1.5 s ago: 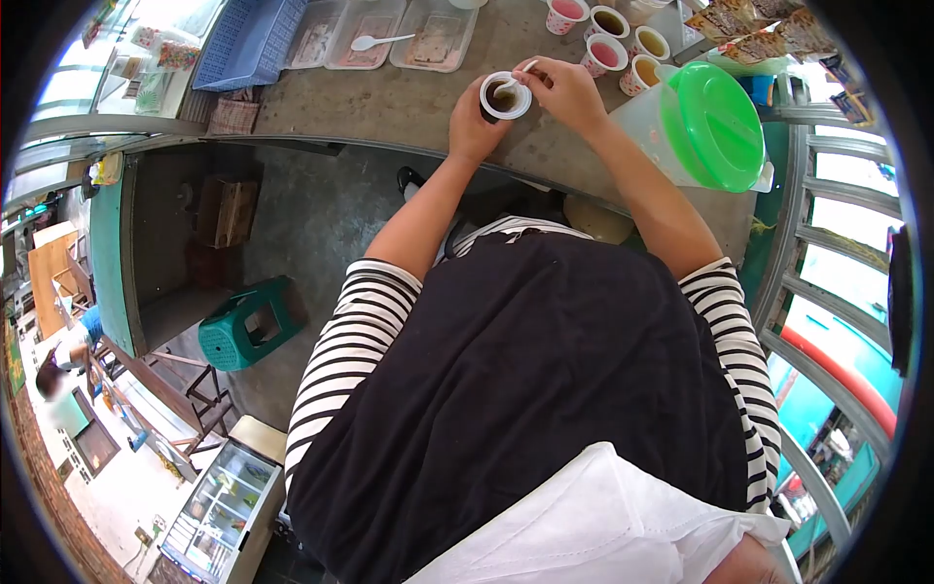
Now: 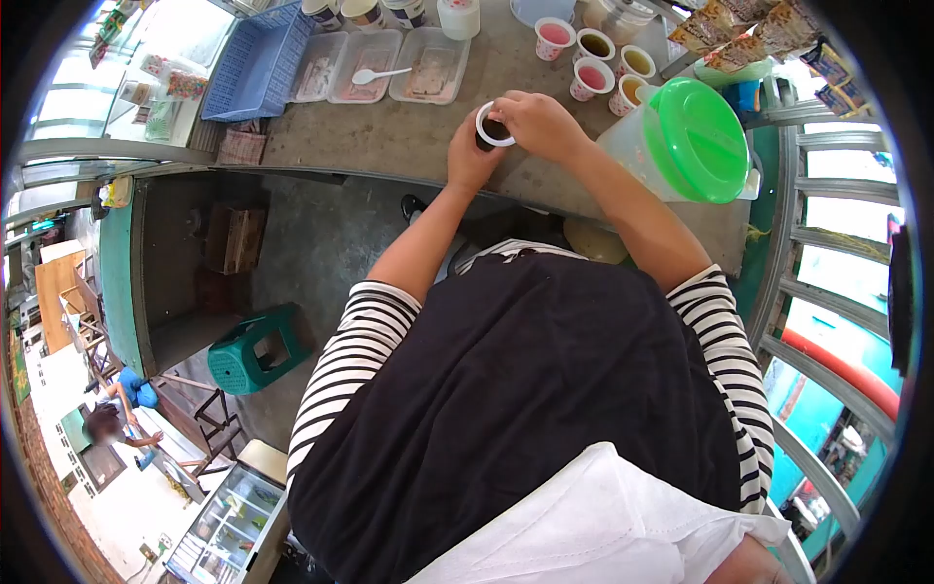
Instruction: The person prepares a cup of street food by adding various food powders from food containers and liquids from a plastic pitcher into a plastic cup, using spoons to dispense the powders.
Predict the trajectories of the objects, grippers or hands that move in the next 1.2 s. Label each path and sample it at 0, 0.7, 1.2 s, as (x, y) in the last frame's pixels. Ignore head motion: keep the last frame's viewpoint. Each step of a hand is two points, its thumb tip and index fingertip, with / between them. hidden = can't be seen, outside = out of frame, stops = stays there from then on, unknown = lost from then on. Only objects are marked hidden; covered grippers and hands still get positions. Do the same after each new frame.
right hand: (501, 119)/(501, 116) (531, 98)/(530, 106) (524, 99)/(519, 101)

